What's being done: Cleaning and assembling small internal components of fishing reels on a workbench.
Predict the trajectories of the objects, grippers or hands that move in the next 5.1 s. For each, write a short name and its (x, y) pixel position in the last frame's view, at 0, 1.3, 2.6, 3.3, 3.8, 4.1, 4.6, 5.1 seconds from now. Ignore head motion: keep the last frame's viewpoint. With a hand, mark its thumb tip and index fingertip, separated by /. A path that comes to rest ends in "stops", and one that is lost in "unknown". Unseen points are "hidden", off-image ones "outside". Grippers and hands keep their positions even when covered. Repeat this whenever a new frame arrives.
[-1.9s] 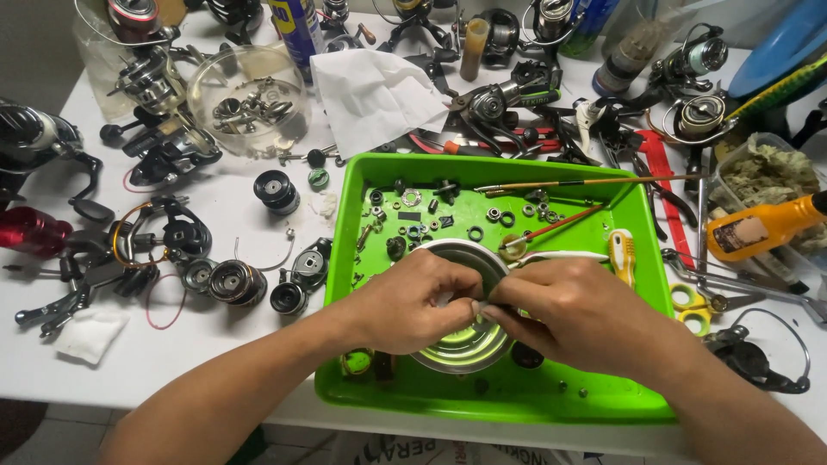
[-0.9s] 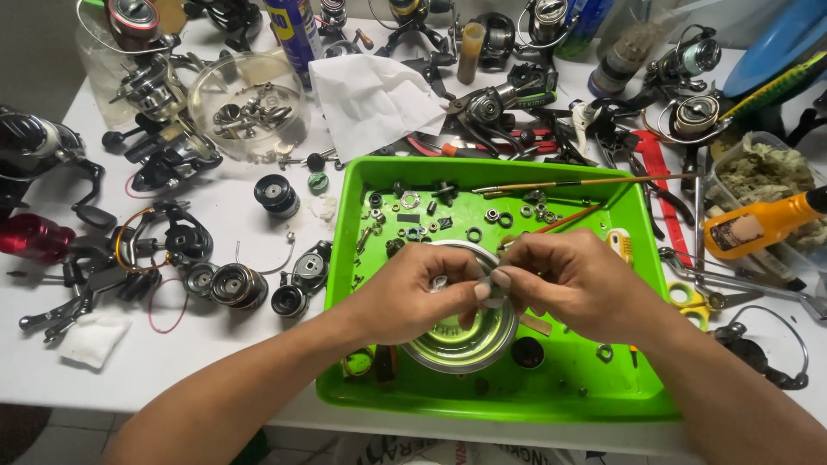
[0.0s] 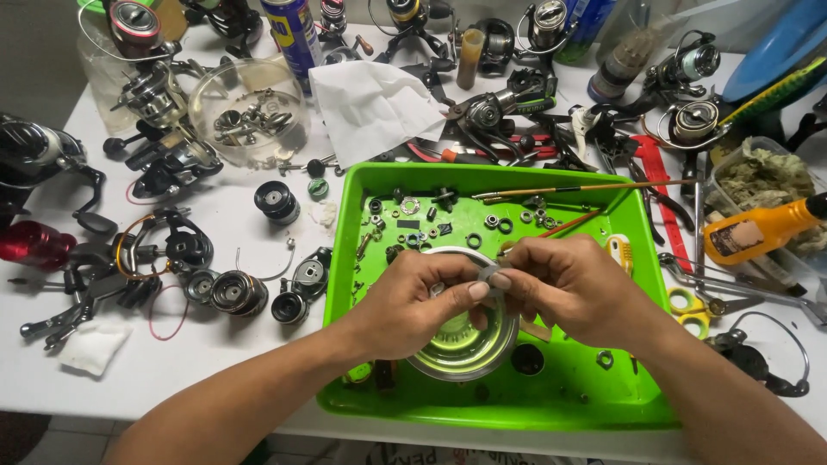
left hand: (491, 291)/(497, 310) (489, 289)/(495, 308) (481, 273)/(485, 299) (485, 279)/(489, 302) (482, 278)/(487, 294) (484, 276)/(490, 293) (488, 287)/(503, 296) (482, 290)/(495, 294)
right hand: (503, 283)/(501, 292) (506, 284)/(493, 282) (513, 272)/(503, 266) (503, 273)/(499, 264) (503, 279)/(496, 267) (503, 274)/(500, 269) (504, 277)/(499, 275) (503, 273)/(503, 267)

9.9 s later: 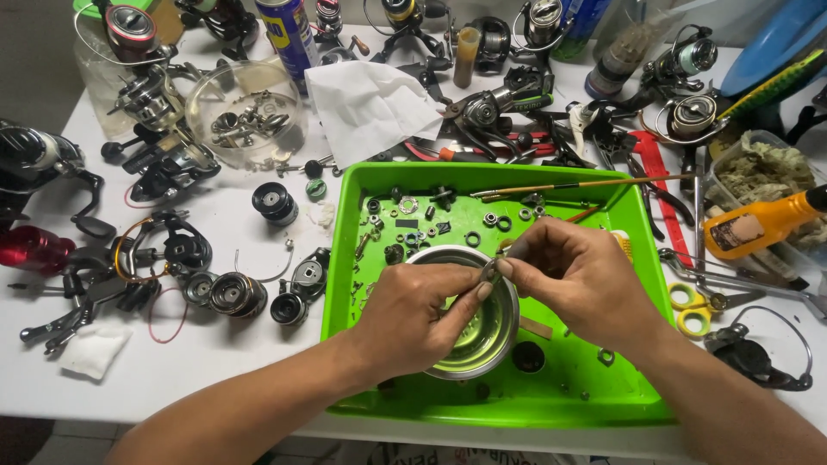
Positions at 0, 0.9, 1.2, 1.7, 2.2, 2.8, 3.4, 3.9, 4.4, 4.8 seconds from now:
left hand: (484, 292)/(497, 293) (482, 273)/(500, 284) (492, 296)/(505, 302) (491, 285)/(503, 295) (495, 285)/(505, 297) (493, 285)/(503, 297) (483, 275)/(491, 290) (483, 273)/(494, 287) (485, 280)/(495, 291) (486, 283)/(498, 292)
right hand: (500, 270)/(502, 265) (506, 257)/(503, 255) (499, 269)/(496, 269) (496, 275)/(497, 276) (496, 273)/(498, 276) (497, 273)/(498, 276) (502, 270)/(502, 273) (499, 278)/(503, 282) stops

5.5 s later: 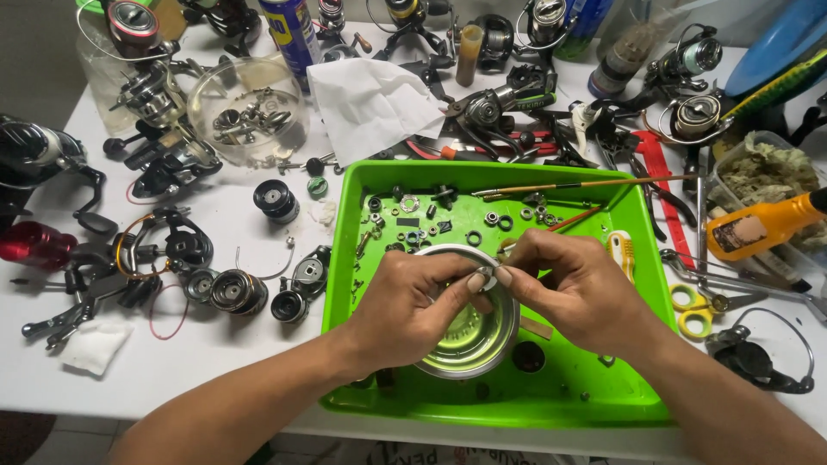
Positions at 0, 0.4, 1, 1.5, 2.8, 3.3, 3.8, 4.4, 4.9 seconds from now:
left hand: (484, 275)/(497, 285) (489, 285)/(498, 294) (487, 283)/(499, 294) (490, 284)/(500, 293) (487, 281)/(499, 295) (484, 278)/(492, 296) (483, 283)/(496, 294) (473, 283)/(499, 267) (479, 288)/(490, 294)
right hand: (501, 274)/(505, 285) (499, 277)/(505, 285) (498, 276)/(504, 284) (500, 274)/(505, 285) (499, 273)/(504, 284) (514, 249)/(515, 265) (515, 260)/(516, 272) (507, 295)/(508, 311) (503, 286)/(498, 294)

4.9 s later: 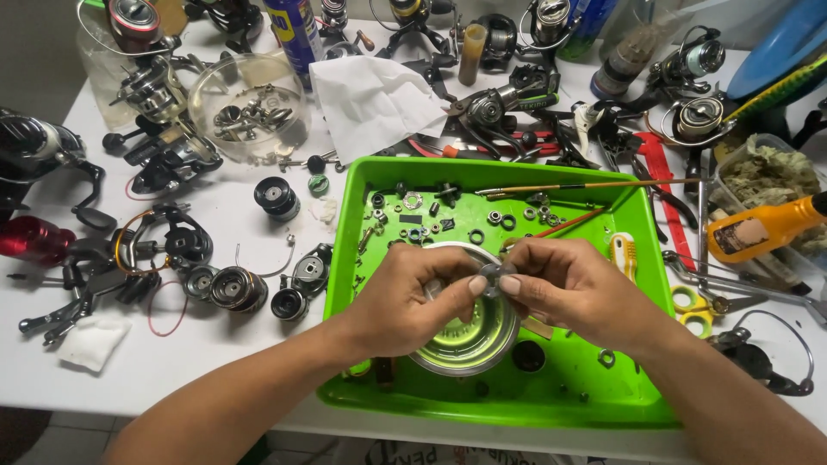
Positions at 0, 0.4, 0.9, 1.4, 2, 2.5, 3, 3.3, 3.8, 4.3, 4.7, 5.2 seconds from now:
small round metal gear: (491, 280) (496, 287) (497, 293) (498, 294) (499, 296) (499, 297) (501, 303) (499, 303) (467, 286) (423, 304) (427, 303) hidden
left hand: (482, 288)/(493, 294) (489, 293)/(496, 303) (493, 293)/(495, 304) (490, 295)/(490, 307) (495, 297)/(493, 307) (493, 298)/(494, 307) (491, 303)/(490, 312) (491, 299)/(487, 316) (459, 289)/(455, 292) (408, 299)/(411, 301) (410, 301)/(417, 294) (424, 298)/(426, 305)
right hand: (505, 286)/(501, 294) (499, 280)/(505, 302) (499, 284)/(508, 309) (501, 286)/(510, 313) (504, 288)/(515, 312) (507, 291)/(515, 316) (504, 296)/(511, 321) (505, 292)/(506, 322) (553, 321)/(557, 279) (461, 301)/(464, 300) (458, 303)/(463, 301) (499, 302)/(490, 294)

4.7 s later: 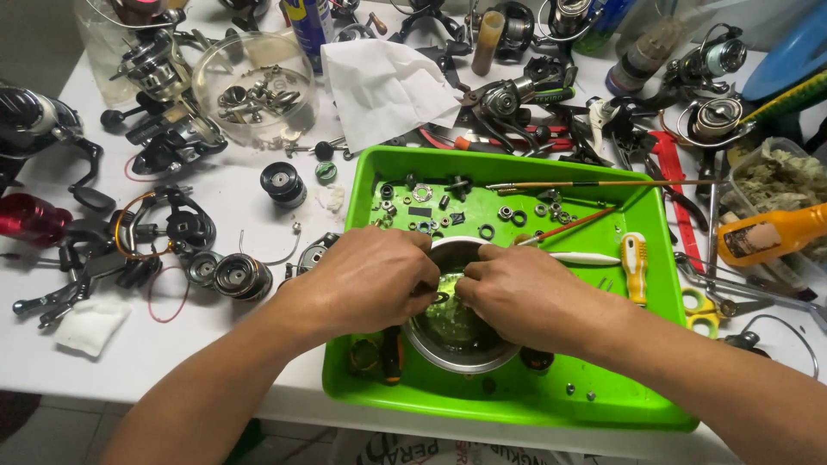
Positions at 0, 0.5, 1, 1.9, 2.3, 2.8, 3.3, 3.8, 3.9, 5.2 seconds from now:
small round metal gear: (439, 298) hidden hidden (478, 299) (495, 287) (494, 288) (497, 273) (511, 251) (521, 239) hidden
small crumpled white tissue: hidden hidden hidden hidden hidden (443, 247) (480, 267) (490, 257) (493, 267) (509, 282)
left hand: (423, 296)/(429, 289) (435, 293)/(435, 299) (455, 298)/(448, 294) (474, 276)/(477, 275) (474, 287)/(480, 278) (435, 256)/(489, 192) (457, 283)/(503, 176) (468, 267)/(490, 210) (458, 257)/(478, 231) (473, 272)/(494, 259)
right hand: (469, 298)/(474, 297) (510, 298)/(501, 290) (505, 304)/(491, 296) (481, 290)/(481, 298) (496, 279)/(491, 287) (502, 287)/(501, 285) (513, 273)/(502, 268) (522, 258)/(519, 244) (527, 247)/(523, 236) (519, 275)/(513, 262)

